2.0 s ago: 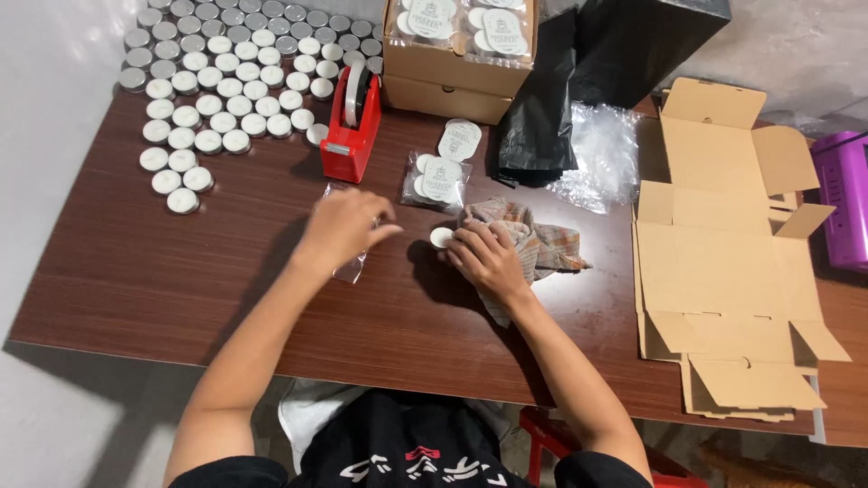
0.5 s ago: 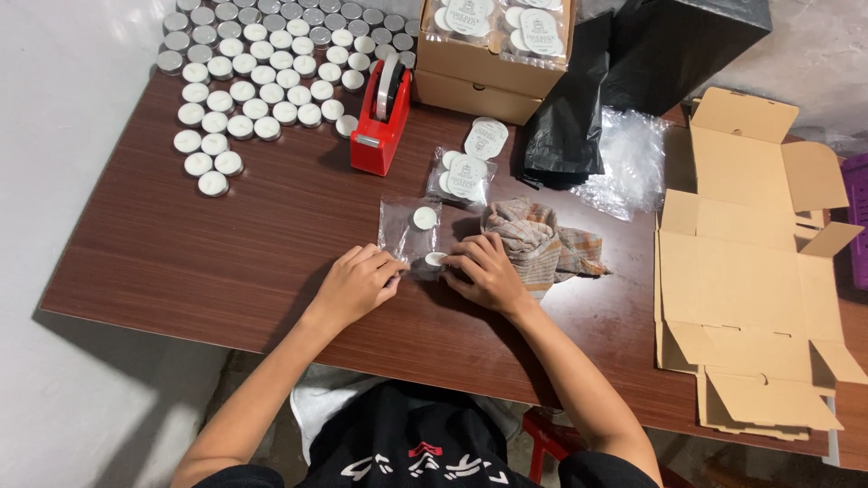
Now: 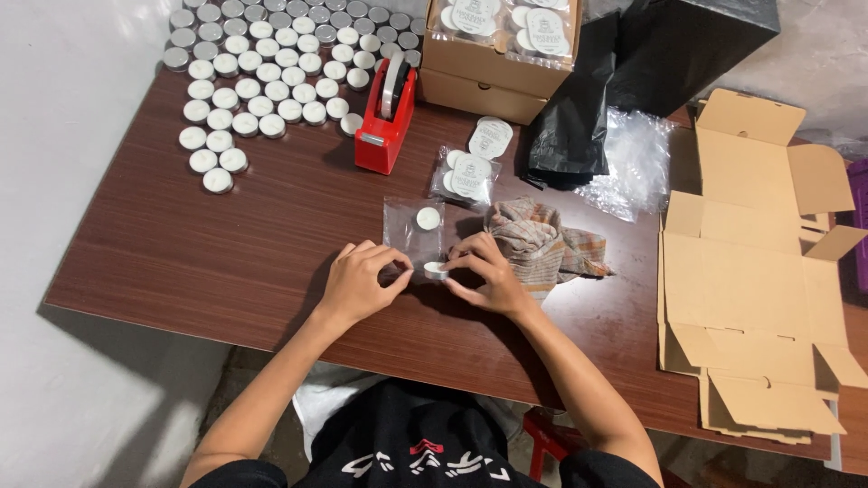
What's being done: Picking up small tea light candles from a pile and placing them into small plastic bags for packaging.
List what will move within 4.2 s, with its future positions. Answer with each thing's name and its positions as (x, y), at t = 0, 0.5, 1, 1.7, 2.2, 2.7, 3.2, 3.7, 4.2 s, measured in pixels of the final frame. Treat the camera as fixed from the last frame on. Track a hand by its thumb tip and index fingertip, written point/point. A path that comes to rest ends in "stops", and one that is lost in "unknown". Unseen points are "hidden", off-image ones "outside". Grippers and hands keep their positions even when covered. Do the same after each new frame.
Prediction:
white tea light candle: (435, 270) (425, 281) (425, 263) (416, 233) (411, 231) (403, 213) (412, 215) stops
left hand: (409, 275)/(406, 269) (398, 265)/(400, 263) (406, 267)/(408, 267) (404, 271)/(408, 267) (413, 275)/(413, 251) (410, 269)/(400, 235) (410, 278)/(410, 239) (253, 190)/(230, 170) (237, 190)/(212, 176)
right hand: (444, 275)/(444, 268) (434, 289)/(434, 282) (432, 278)/(432, 275) (417, 294)/(423, 276) (431, 267)/(432, 253) (432, 272)/(432, 254) (435, 267)/(431, 246) (435, 265)/(433, 242) (433, 270)/(430, 234)

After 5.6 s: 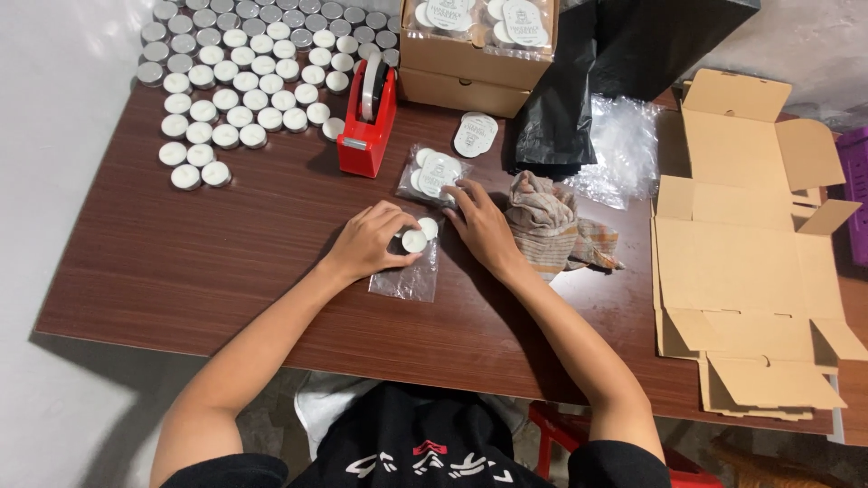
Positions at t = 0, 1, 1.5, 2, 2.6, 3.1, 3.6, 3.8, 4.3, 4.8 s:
clear plastic bag: (407, 264) (402, 245) (408, 205) (410, 198) stops
white tea light candle: (414, 241) (405, 214) (402, 209) (451, 217) (475, 215) (467, 212) stops
plaid cloth: (553, 228) (553, 228) (553, 228) (573, 236) (549, 234) (531, 222) (537, 212) stops
labelled bag of tea lights: (434, 176) (421, 138) stops
left hand: (416, 253)/(414, 229) (411, 224)/(405, 202) (413, 220)/(403, 196) (455, 232)/(458, 206) (476, 227)/(473, 202) (464, 218)/(469, 202) (465, 220)/(468, 200) (470, 221)/(471, 202) (467, 217)/(466, 192) (470, 219)/(471, 196)
right hand: (447, 211)/(445, 187) (435, 178)/(434, 158) (425, 214)/(421, 181) (511, 210)/(512, 184) (486, 206)/(479, 197) (474, 217)/(465, 208) (475, 213)/(465, 204) (472, 219)/(461, 211) (469, 226)/(466, 223) (482, 208)/(482, 196)

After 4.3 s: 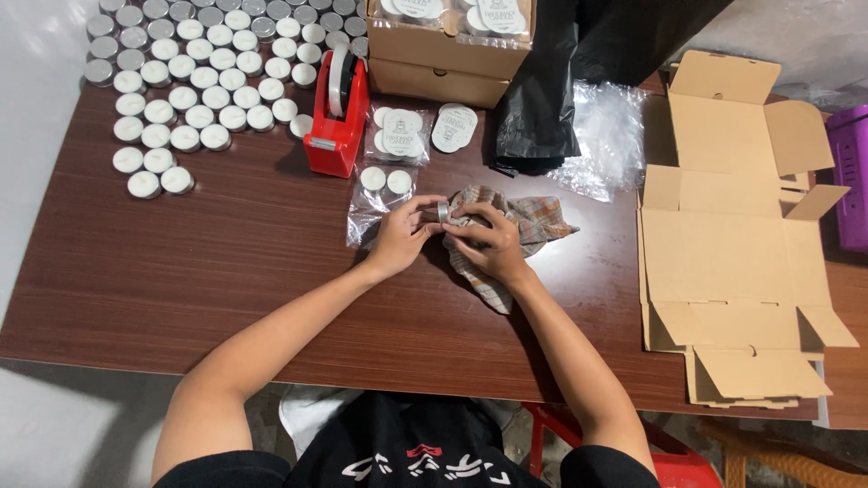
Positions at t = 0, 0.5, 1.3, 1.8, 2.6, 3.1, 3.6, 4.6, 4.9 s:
right hand: (449, 230)/(446, 228) (462, 211)/(461, 199) (461, 217)/(458, 202) (458, 217)/(449, 207) (459, 215)/(447, 207) (450, 229)/(445, 228) (458, 221)/(459, 215) stops

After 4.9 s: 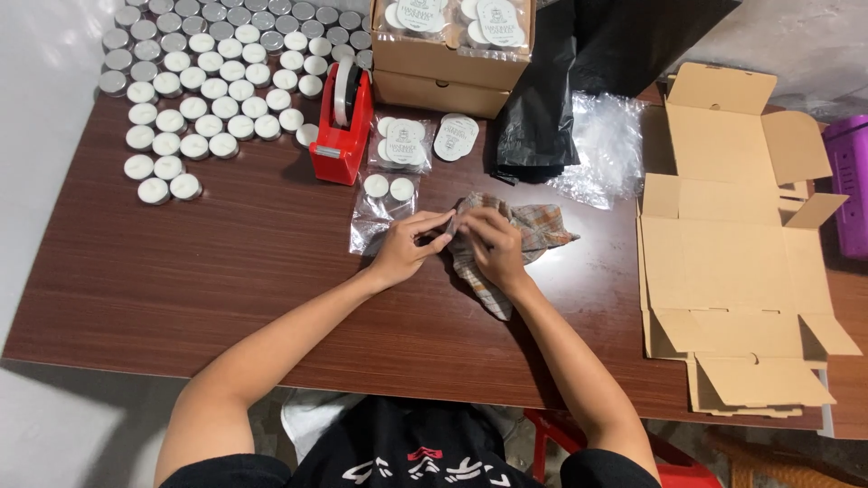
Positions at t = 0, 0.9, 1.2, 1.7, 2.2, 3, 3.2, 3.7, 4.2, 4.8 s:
right hand: (460, 221)/(455, 216) (453, 232)/(450, 229) (454, 228)/(456, 221) (457, 225)/(457, 221) (463, 218)/(458, 214) (451, 231)/(446, 227) (458, 222)/(450, 212) (458, 226)/(451, 216) (449, 234)/(451, 210) (448, 240)/(453, 225)

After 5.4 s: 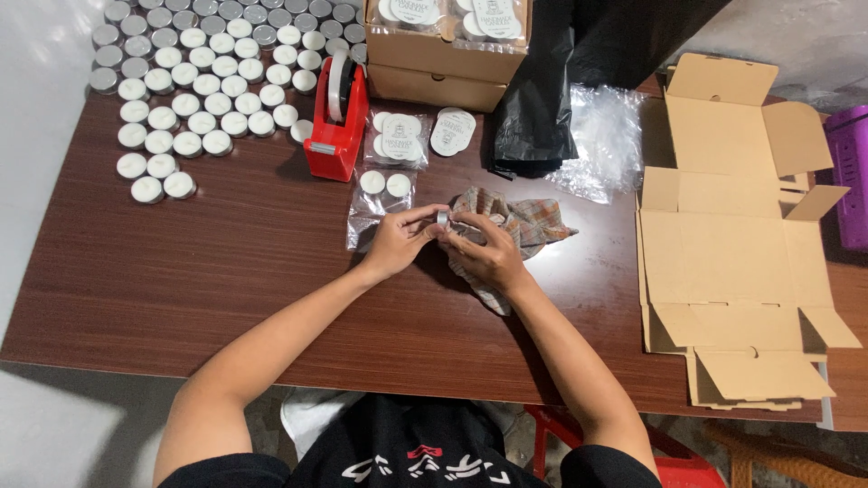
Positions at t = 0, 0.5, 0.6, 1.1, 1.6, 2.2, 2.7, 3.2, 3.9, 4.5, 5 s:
right hand: (445, 240)/(442, 236) (452, 231)/(452, 227) (452, 228)/(459, 220) (461, 221)/(457, 208) (454, 225)/(454, 206) (444, 237)/(451, 211) (448, 233)/(449, 207) (447, 250)/(444, 243) (453, 234)/(445, 228) (452, 237)/(443, 229) (453, 229)/(451, 225)

